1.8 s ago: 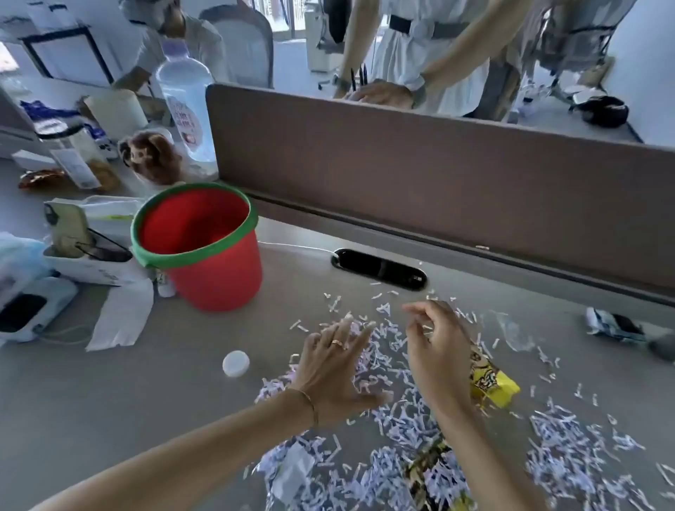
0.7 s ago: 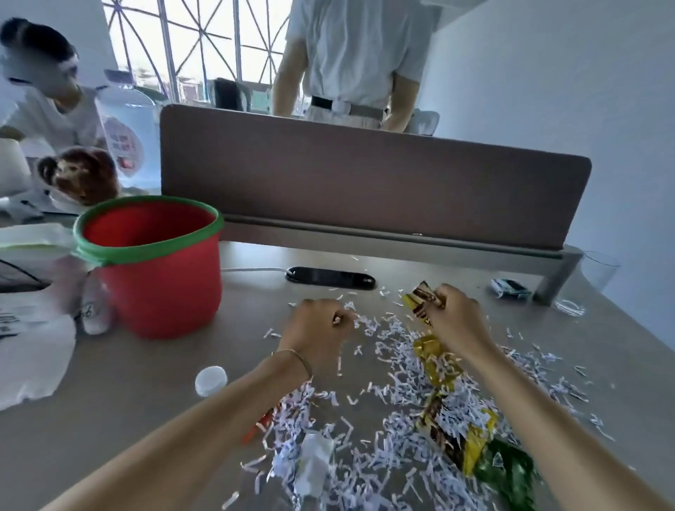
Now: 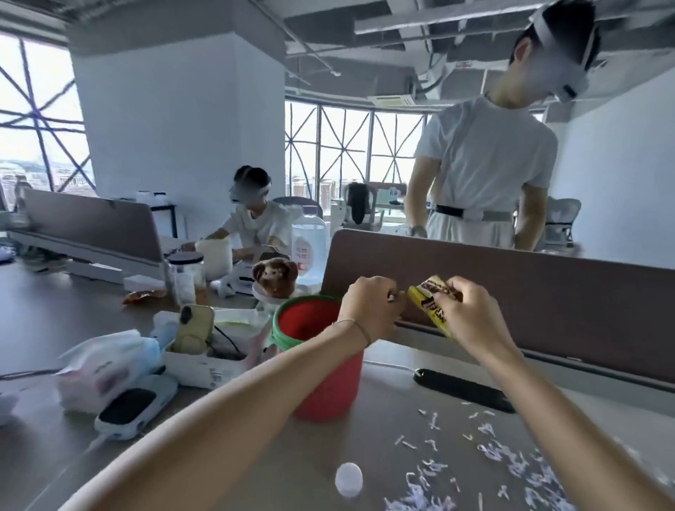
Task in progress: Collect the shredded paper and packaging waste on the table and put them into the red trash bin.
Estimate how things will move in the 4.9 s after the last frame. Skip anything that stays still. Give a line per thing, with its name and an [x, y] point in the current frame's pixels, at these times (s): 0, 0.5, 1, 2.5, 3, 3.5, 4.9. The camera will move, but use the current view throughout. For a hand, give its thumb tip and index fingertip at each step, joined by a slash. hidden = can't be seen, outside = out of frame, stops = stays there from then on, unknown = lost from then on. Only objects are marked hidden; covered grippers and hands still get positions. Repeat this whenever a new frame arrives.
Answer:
white shredded paper: [496, 469] [314, 320] [423, 462] [423, 462] outside outside outside
yellow and brown snack packet: [431, 301] [370, 289] [348, 288] hidden hidden hidden hidden
large yellow snack wrapper: outside outside outside outside outside outside [534, 459]
left hand: [401, 294]/[386, 311] [327, 299]/[316, 310] [307, 318]/[324, 329] outside/[441, 497] outside outside [460, 385]/[428, 408]
right hand: [439, 293]/[437, 306] [379, 283]/[377, 294] [357, 284]/[350, 287] outside outside outside [501, 375]/[532, 411]

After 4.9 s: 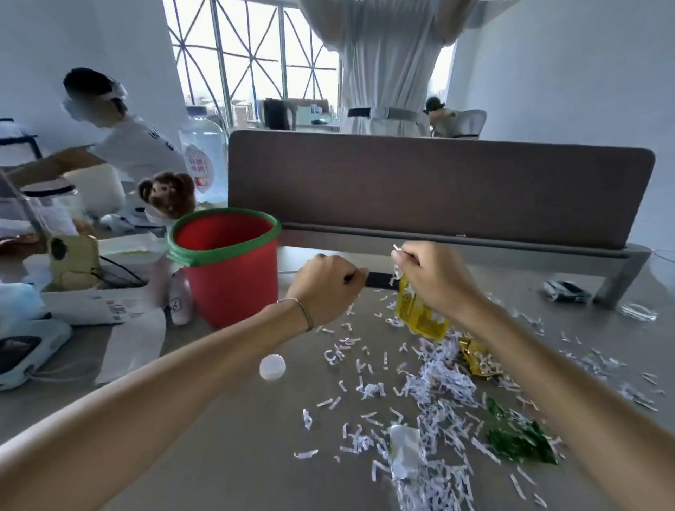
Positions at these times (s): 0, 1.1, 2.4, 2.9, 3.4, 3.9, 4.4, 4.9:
white shredded paper: [438, 395] [237, 246] [443, 384] [443, 384] [443, 384] [437, 374] [425, 362] [397, 351]
large yellow snack wrapper: [420, 311] [278, 205] hidden hidden hidden hidden hidden hidden
translucent white plastic wrapper: [405, 450] [405, 450] [405, 450] [405, 450] [405, 450] [435, 453] [397, 368] [385, 344]
left hand: [362, 266]/[334, 289] [243, 217]/[229, 224] [179, 212]/[199, 213] [246, 220]/[260, 205] [365, 367]/[377, 331] [431, 447]/[426, 425] [408, 373]/[403, 372] [388, 347]/[392, 352]
right hand: [396, 251]/[420, 275] [256, 147]/[278, 172] [220, 231]/[212, 226] [262, 233]/[261, 225] [396, 354]/[380, 341] [467, 416]/[452, 398] [451, 384]/[454, 345] [404, 366]/[413, 342]

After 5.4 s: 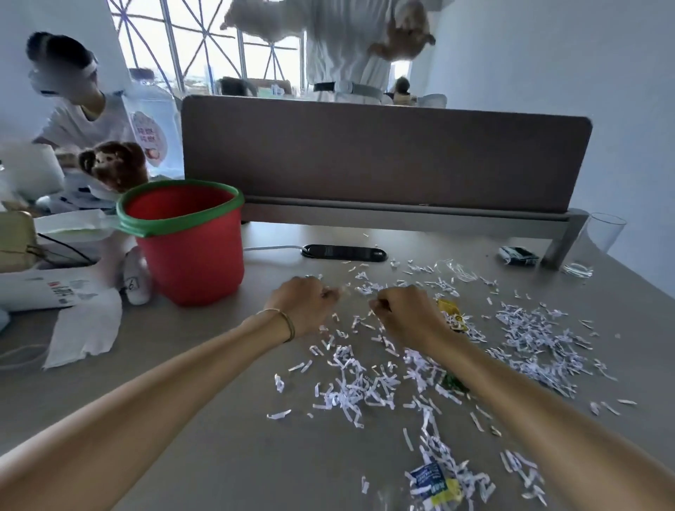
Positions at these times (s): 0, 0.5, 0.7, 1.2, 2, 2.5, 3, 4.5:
white shredded paper: [364, 311] [308, 210] [271, 186] [253, 182] [205, 186] [290, 302] [290, 302] [480, 337]
translucent white plastic wrapper: [337, 293] [288, 197] [249, 174] [194, 206] hidden hidden hidden hidden
left hand: [342, 283]/[315, 310] [279, 190]/[252, 219] [237, 167]/[216, 197] [187, 204]/[175, 210] [145, 197]/[150, 204] [149, 198]/[156, 206] [219, 182]/[228, 177] [459, 291]/[446, 305]
right hand: [372, 300]/[384, 321] [316, 187]/[337, 211] [277, 156]/[296, 184] [229, 149]/[249, 173] [170, 148]/[191, 166] [166, 183]/[170, 193] [251, 173]/[241, 177] [499, 326]/[511, 300]

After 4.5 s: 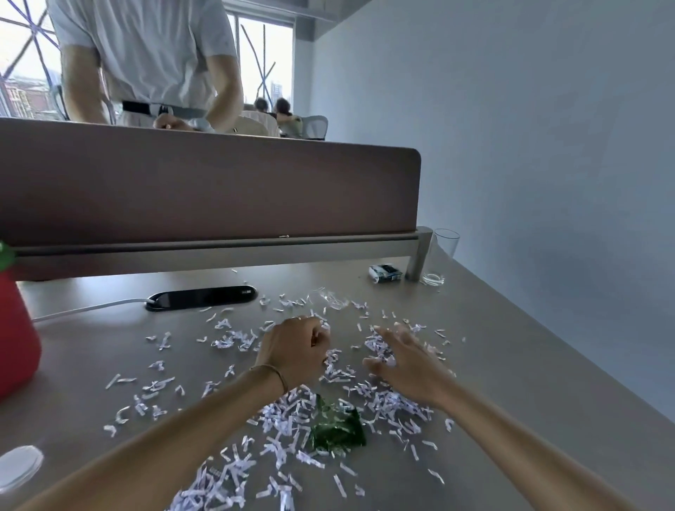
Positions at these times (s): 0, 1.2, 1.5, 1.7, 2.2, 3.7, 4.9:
white shredded paper: [353, 369] [309, 341] [261, 304] [221, 273] [119, 233] [262, 378] [262, 378]
left hand: [323, 329]/[312, 345] [265, 342]/[243, 371] [194, 322]/[183, 345] [138, 284]/[125, 308] outside outside [361, 459]/[348, 381]
right hand: [365, 358]/[376, 325] [332, 337]/[347, 359] [263, 302]/[287, 323] [195, 269]/[218, 294] [11, 204]/[46, 234] outside [375, 405]/[359, 397]

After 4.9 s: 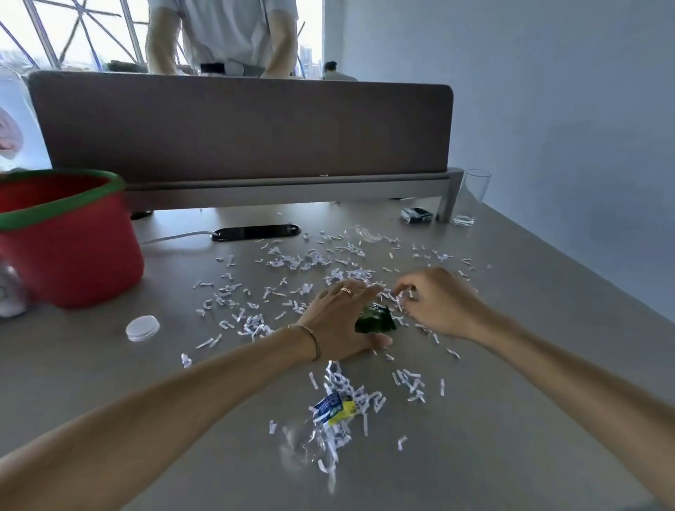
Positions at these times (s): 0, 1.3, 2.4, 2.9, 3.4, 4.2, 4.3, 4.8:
white shredded paper: [316, 295] [311, 315] [247, 234] [150, 175] [108, 179] [92, 220] [307, 324] [307, 324]
green wrapper: [374, 319] [271, 310] hidden hidden hidden hidden hidden hidden
blue and yellow clear wrapper: [333, 409] [332, 330] hidden hidden hidden hidden hidden hidden
left hand: [391, 336]/[381, 286] [276, 301]/[271, 320] [198, 223]/[178, 248] [74, 146]/[72, 164] [58, 193]/[55, 192] outside outside/[1, 186] [127, 197]/[139, 188]
right hand: [404, 299]/[390, 295] [303, 345]/[317, 300] [235, 221]/[267, 233] [109, 149]/[145, 169] [49, 135]/[84, 156] [12, 186]/[28, 192] [12, 184]/[25, 190] [151, 155]/[147, 163]

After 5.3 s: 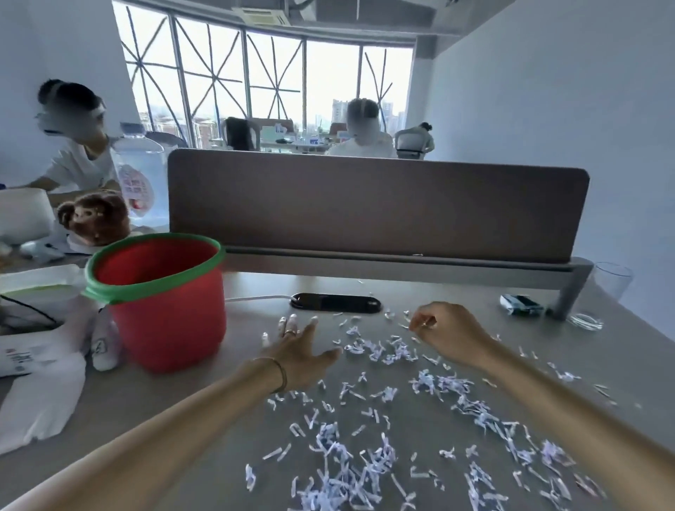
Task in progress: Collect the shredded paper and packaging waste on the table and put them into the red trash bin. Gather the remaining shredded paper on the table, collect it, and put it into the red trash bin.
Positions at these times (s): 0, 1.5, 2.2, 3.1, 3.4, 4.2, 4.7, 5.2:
white shredded paper: [395, 432] [378, 357] [440, 375] [533, 435] [496, 398] [270, 244] [179, 232] [151, 262]
left hand: [339, 349]/[315, 316] [368, 347]/[358, 320] [423, 357]/[407, 330] [529, 433]/[505, 420] [498, 392]/[466, 400] [264, 218]/[234, 243] [175, 208]/[151, 231] [174, 241]/[161, 248]
right hand: [415, 328]/[410, 333] [389, 336]/[379, 324] [449, 370]/[483, 392] [544, 394]/[581, 425] [508, 375]/[541, 403] [286, 231]/[315, 253] [193, 221]/[223, 242] [170, 208]/[199, 230]

